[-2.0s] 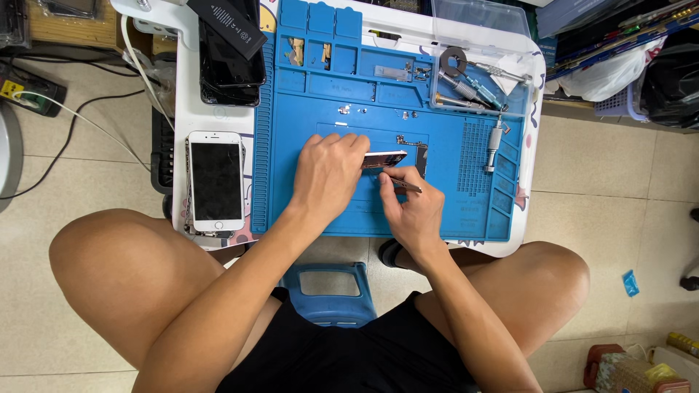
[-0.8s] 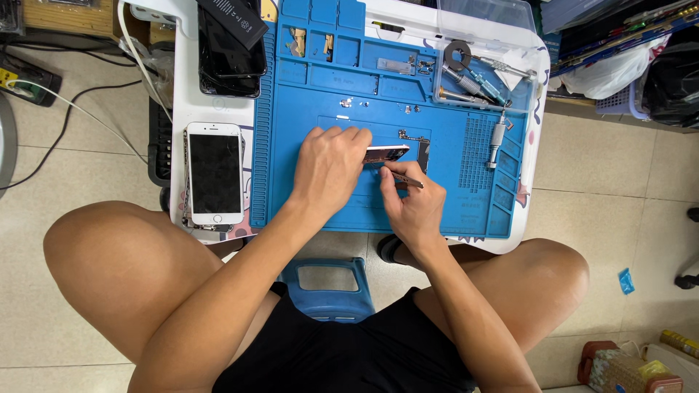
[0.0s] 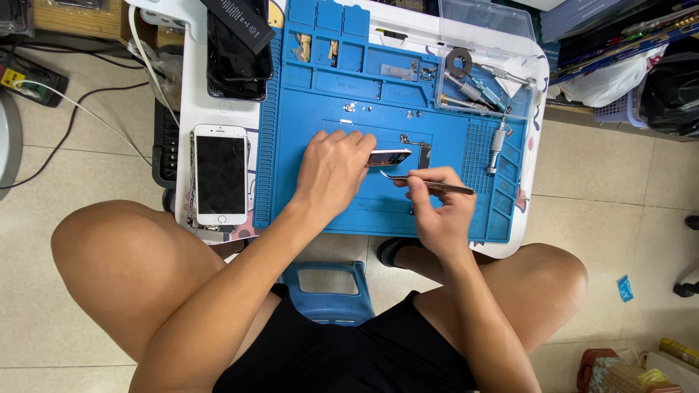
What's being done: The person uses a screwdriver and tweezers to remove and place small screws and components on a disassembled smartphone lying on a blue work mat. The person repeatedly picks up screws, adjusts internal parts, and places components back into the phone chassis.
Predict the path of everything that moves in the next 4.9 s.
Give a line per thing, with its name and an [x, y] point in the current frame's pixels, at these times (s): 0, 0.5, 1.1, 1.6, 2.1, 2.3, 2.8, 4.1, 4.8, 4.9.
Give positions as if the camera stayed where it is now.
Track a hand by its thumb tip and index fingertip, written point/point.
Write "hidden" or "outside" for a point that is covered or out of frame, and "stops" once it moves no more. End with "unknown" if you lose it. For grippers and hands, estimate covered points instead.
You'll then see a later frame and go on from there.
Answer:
curved metal tweezers: [433, 184] [479, 179] [449, 176] [451, 172] [445, 191] [442, 193] [440, 194] [448, 106] stops
left hand: [362, 165]/[368, 150] [391, 159]/[395, 155] [395, 165]/[405, 160] [394, 163]/[403, 163] [393, 161]/[401, 159] [392, 160]/[400, 158] [392, 161]/[399, 159] [385, 163]/[392, 160] stops
right hand: [411, 176]/[409, 175] [458, 172]/[454, 170] [433, 171]/[428, 169] [435, 168]/[428, 166] [423, 179]/[421, 178] [420, 179]/[415, 178] [419, 179]/[413, 178] [435, 97]/[434, 95] [430, 96]/[432, 94] [436, 98]/[436, 95]

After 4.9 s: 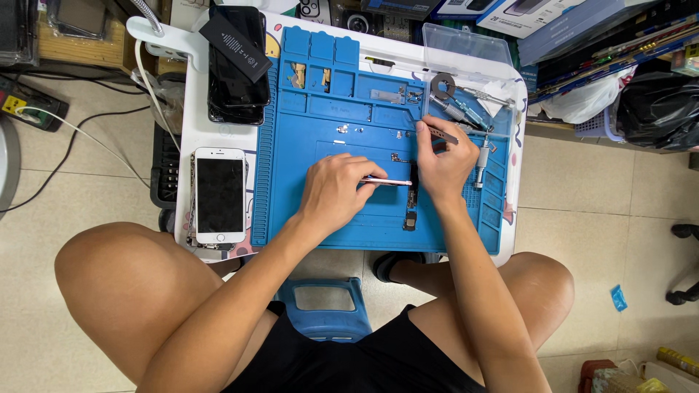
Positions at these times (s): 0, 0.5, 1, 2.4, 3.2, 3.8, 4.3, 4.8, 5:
curved metal tweezers: [434, 130] [460, 185] [457, 184] [398, 199] [395, 197] [394, 197] [392, 196] [392, 198] [402, 199]
left hand: [375, 181]/[382, 179] [366, 183]/[374, 178] [365, 179]/[370, 177] stops
right hand: [422, 121]/[423, 118] [452, 193]/[450, 177] [453, 194]/[448, 184] [396, 197]/[392, 192] [397, 193]/[393, 193] [400, 194]/[392, 193] [395, 195]/[390, 192] [395, 197]/[389, 195] [396, 197]/[398, 191]

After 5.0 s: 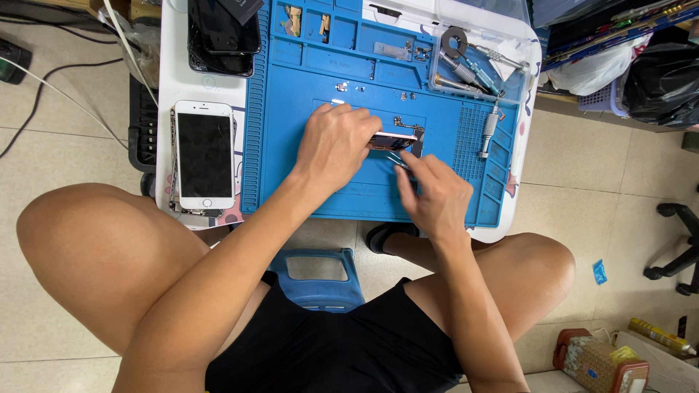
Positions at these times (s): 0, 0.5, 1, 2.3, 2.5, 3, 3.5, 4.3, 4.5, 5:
curved metal tweezers: [404, 167] [470, 160] [464, 163] hidden hidden hidden hidden hidden hidden hidden
silver precision screwdriver: [489, 130] [489, 130] [495, 125] [419, 136] [418, 135] [416, 135] [417, 135] [402, 135] stops
right hand: [398, 164]/[400, 157] [468, 161]/[470, 154] [486, 132]/[498, 135] [408, 130]/[411, 135] [405, 128]/[409, 134] [403, 129]/[408, 135] [403, 129]/[407, 136] [401, 127]/[399, 124] [396, 119]/[402, 124] [403, 138]/[402, 133]

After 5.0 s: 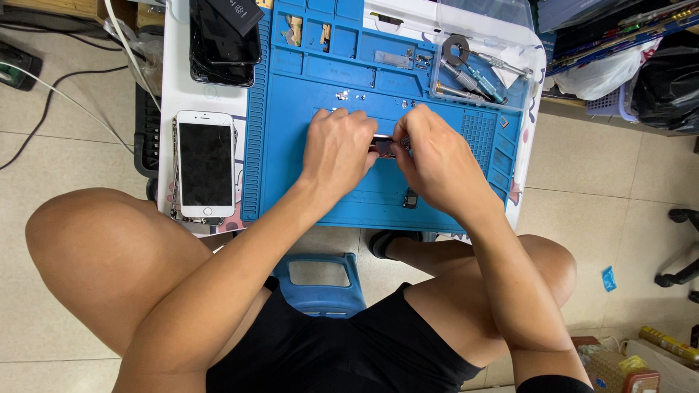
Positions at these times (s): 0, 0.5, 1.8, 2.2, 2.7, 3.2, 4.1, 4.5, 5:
right hand: [403, 146]/[401, 142] [399, 145]/[396, 135] [406, 133]/[401, 130] [407, 133]/[400, 131] [411, 138]/[401, 131] [406, 139]/[396, 130] [403, 127]/[400, 127] [394, 135]/[394, 127] [401, 132]/[401, 130]

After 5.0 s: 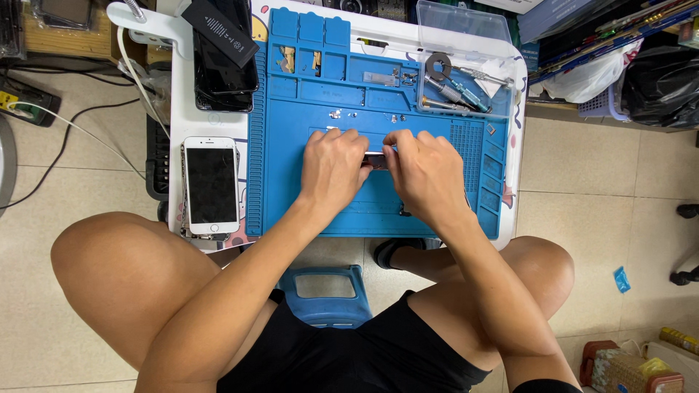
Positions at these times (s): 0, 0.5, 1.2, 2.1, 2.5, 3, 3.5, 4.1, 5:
silver precision screwdriver: hidden [408, 156] [442, 168] [388, 162] [387, 162] [387, 161] [366, 148] [364, 151] hidden
left hand: [363, 169]/[359, 159] [361, 167]/[360, 158] [340, 166]/[360, 156] [348, 152]/[357, 159] [348, 152]/[355, 161] [349, 151]/[354, 163] [337, 152]/[351, 155] [341, 161]/[351, 155] [340, 153]/[355, 152]
right hand: [391, 146]/[391, 144] [400, 155]/[400, 145] [466, 156]/[443, 161] [376, 155]/[378, 162] [374, 156]/[377, 161] [374, 156]/[376, 160] [368, 142]/[368, 143] [371, 146]/[368, 142] [377, 156]/[368, 145]

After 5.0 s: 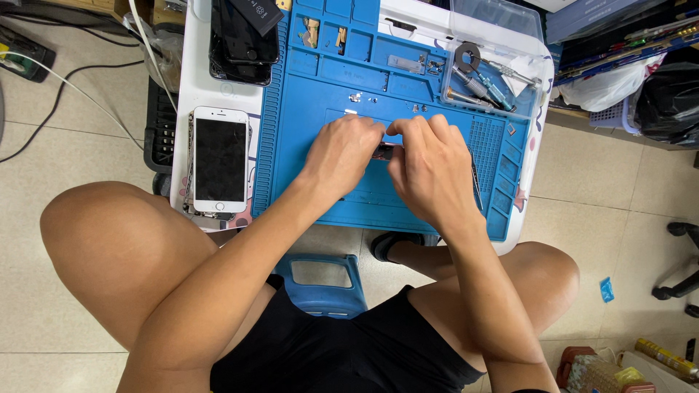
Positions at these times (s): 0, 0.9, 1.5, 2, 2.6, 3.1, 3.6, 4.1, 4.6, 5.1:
silver precision screwdriver: hidden [400, 153] [418, 160] [403, 157] [393, 150] [395, 149] hidden hidden hidden hidden
left hand: [357, 138]/[373, 139] [355, 140]/[377, 135] [358, 140]/[375, 142] [352, 137]/[370, 138] [360, 137]/[362, 150] [361, 134]/[361, 151] [355, 139]/[366, 144] [352, 150]/[362, 140] stops
right hand: [399, 145]/[391, 132] [392, 151]/[397, 142] [410, 157]/[417, 156] [389, 156]/[398, 153] [382, 144]/[387, 151] [383, 143]/[388, 151] [385, 141]/[385, 135] [386, 142]/[374, 127] [388, 142]/[381, 131] [388, 141]/[380, 130]

